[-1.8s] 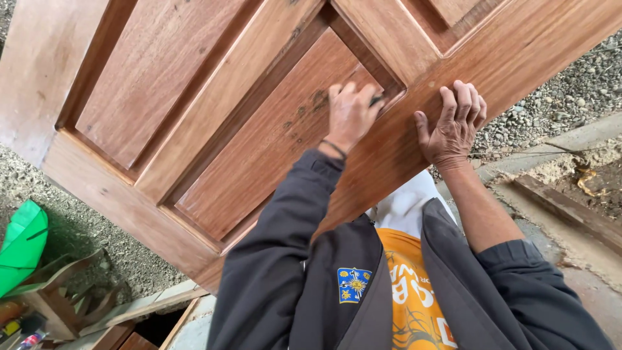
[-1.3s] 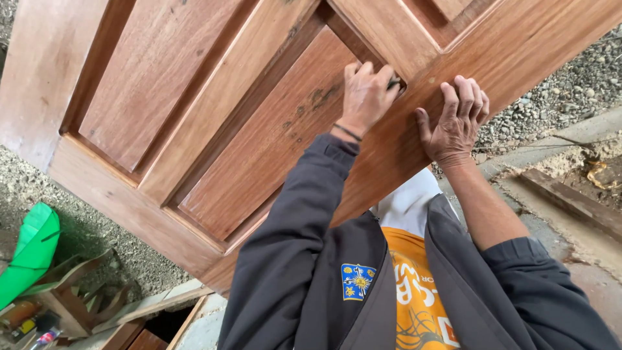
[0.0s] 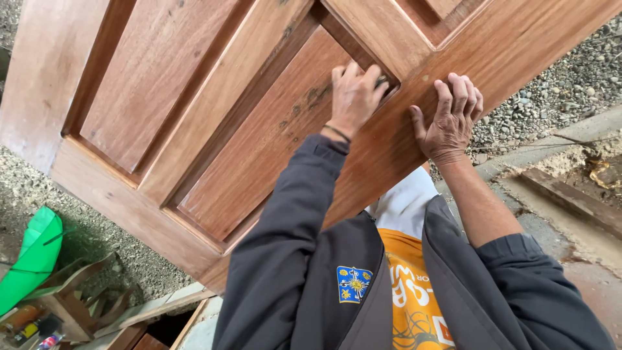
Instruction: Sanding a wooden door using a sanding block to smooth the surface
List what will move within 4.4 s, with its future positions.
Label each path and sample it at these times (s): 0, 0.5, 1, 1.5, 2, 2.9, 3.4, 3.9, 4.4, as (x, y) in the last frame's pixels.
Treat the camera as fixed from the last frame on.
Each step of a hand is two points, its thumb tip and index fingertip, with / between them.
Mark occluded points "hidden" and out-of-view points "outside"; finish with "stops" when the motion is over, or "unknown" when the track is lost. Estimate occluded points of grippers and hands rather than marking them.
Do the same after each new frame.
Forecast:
folded dark grey sandpaper: (380, 82) (394, 84) (392, 94) (330, 143) (355, 120) (377, 96) (368, 63) (356, 38) (397, 110)
left hand: (389, 86)/(375, 81) (393, 86)/(386, 87) (388, 95)/(389, 106) (332, 146)/(334, 144) (356, 123)/(357, 126) (380, 68)/(383, 73) (345, 34)/(351, 37) (331, 8)/(330, 14) (398, 83)/(397, 87)

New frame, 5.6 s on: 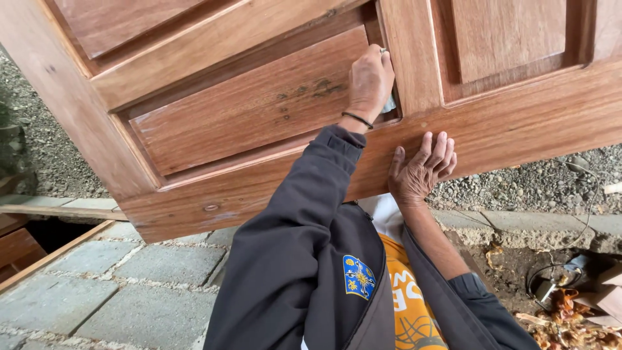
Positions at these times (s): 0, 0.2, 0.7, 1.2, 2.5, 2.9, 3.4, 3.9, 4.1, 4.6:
folded dark grey sandpaper: (390, 95) (385, 61) (385, 134) (372, 98) (373, 120) (374, 127) (373, 118) (371, 123) (373, 126) (373, 112)
left hand: (385, 53)/(382, 62) (377, 9)/(379, 7) (394, 108)/(391, 110) (370, 75)/(368, 72) (388, 97)/(386, 94) (389, 108)/(383, 102) (388, 104)/(384, 96) (389, 103)/(387, 97) (389, 108)/(387, 105) (382, 91)/(381, 89)

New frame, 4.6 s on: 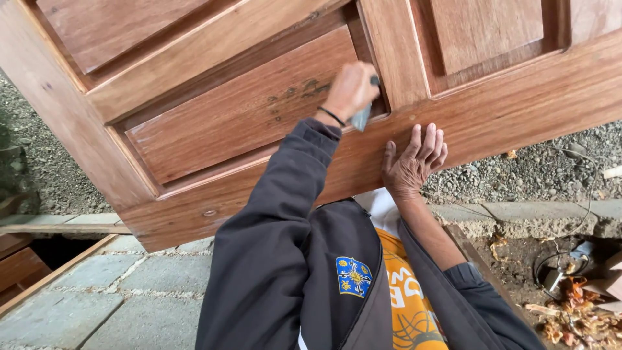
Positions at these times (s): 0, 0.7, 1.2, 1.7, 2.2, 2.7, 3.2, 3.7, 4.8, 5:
folded dark grey sandpaper: (364, 110) (353, 73) (364, 117) (367, 113) (388, 140) (386, 114) (382, 115) (368, 56) (383, 69) (384, 75)
left hand: (371, 89)/(370, 87) (352, 48)/(359, 45) (361, 95)/(367, 95) (376, 94)/(372, 87) (382, 117)/(386, 115) (265, 106)/(236, 95) (249, 93)/(221, 88) stops
right hand: (391, 141)/(418, 128) (392, 144)/(418, 129) (393, 144)/(419, 129) (392, 146)/(420, 128) (383, 134)/(397, 114) (380, 97)/(395, 99) (378, 92)/(389, 96) (356, 35)/(366, 36) (365, 59)/(374, 55) (370, 60)/(376, 53)

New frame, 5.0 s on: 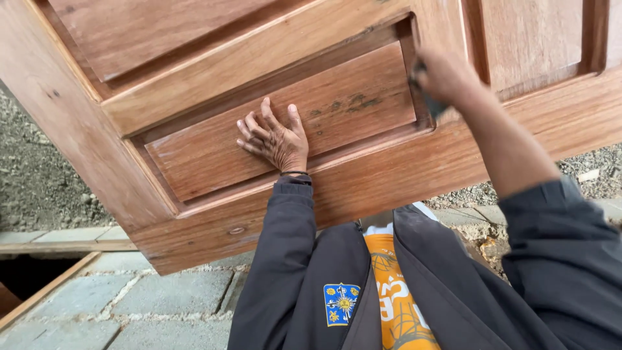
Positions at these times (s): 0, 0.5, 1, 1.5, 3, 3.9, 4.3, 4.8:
folded dark grey sandpaper: (428, 91) (421, 63) (432, 96) (442, 128) (431, 93) (331, 63) (165, 131) (204, 113)
left hand: (293, 108)/(266, 102) (291, 107)/(265, 103) (291, 107)/(265, 103) (293, 108)/(267, 101) (290, 108)/(265, 103) (179, 177)/(150, 177) (172, 180)/(144, 179) (170, 183)/(146, 191)
right hand: (414, 77)/(419, 70) (408, 43)/(410, 43) (416, 81)/(416, 84) (424, 121)/(425, 112) (415, 76)/(418, 76) (336, 57)/(332, 60) (165, 130)/(168, 128) (209, 115)/(205, 111)

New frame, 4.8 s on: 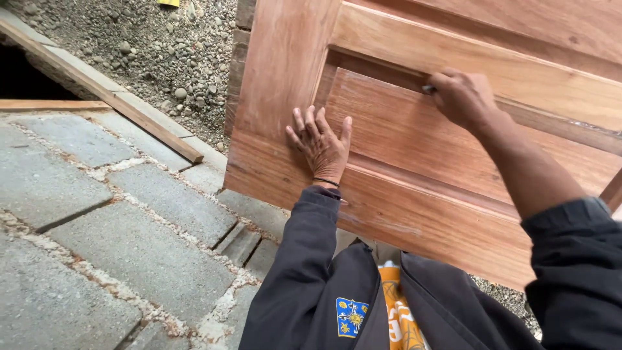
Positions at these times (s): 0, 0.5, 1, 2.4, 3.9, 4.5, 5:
folded dark grey sandpaper: (431, 88) (433, 91) (577, 138) (597, 151) outside outside outside
left hand: (350, 121)/(322, 110) (355, 119)/(329, 115) (359, 120)/(337, 117) (367, 124)/(342, 120) stops
right hand: (433, 93)/(434, 88) (446, 96)/(441, 94) (572, 140)/(575, 134) (587, 151)/(617, 149) outside outside outside

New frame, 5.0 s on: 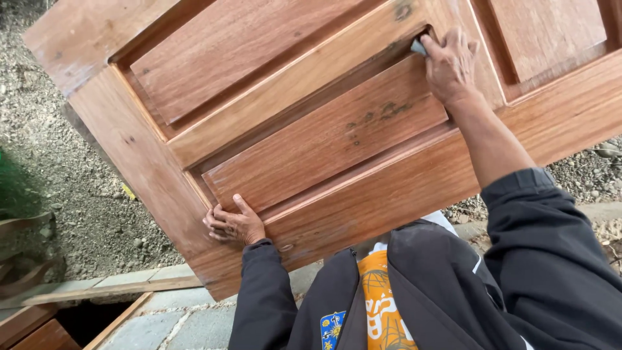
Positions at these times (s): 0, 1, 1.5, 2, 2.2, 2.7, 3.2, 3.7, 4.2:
folded dark grey sandpaper: (419, 47) (409, 48) (421, 44) (367, 71) (358, 76) (334, 90) (403, 61) (406, 54) (368, 75)
right hand: (424, 46)/(423, 40) (421, 50)/(419, 57) (424, 48)/(423, 52) (380, 75)/(380, 83) (369, 73)/(378, 87) (343, 84)/(352, 94) (418, 57)/(389, 62) (419, 48)/(411, 56) (375, 72)/(377, 73)

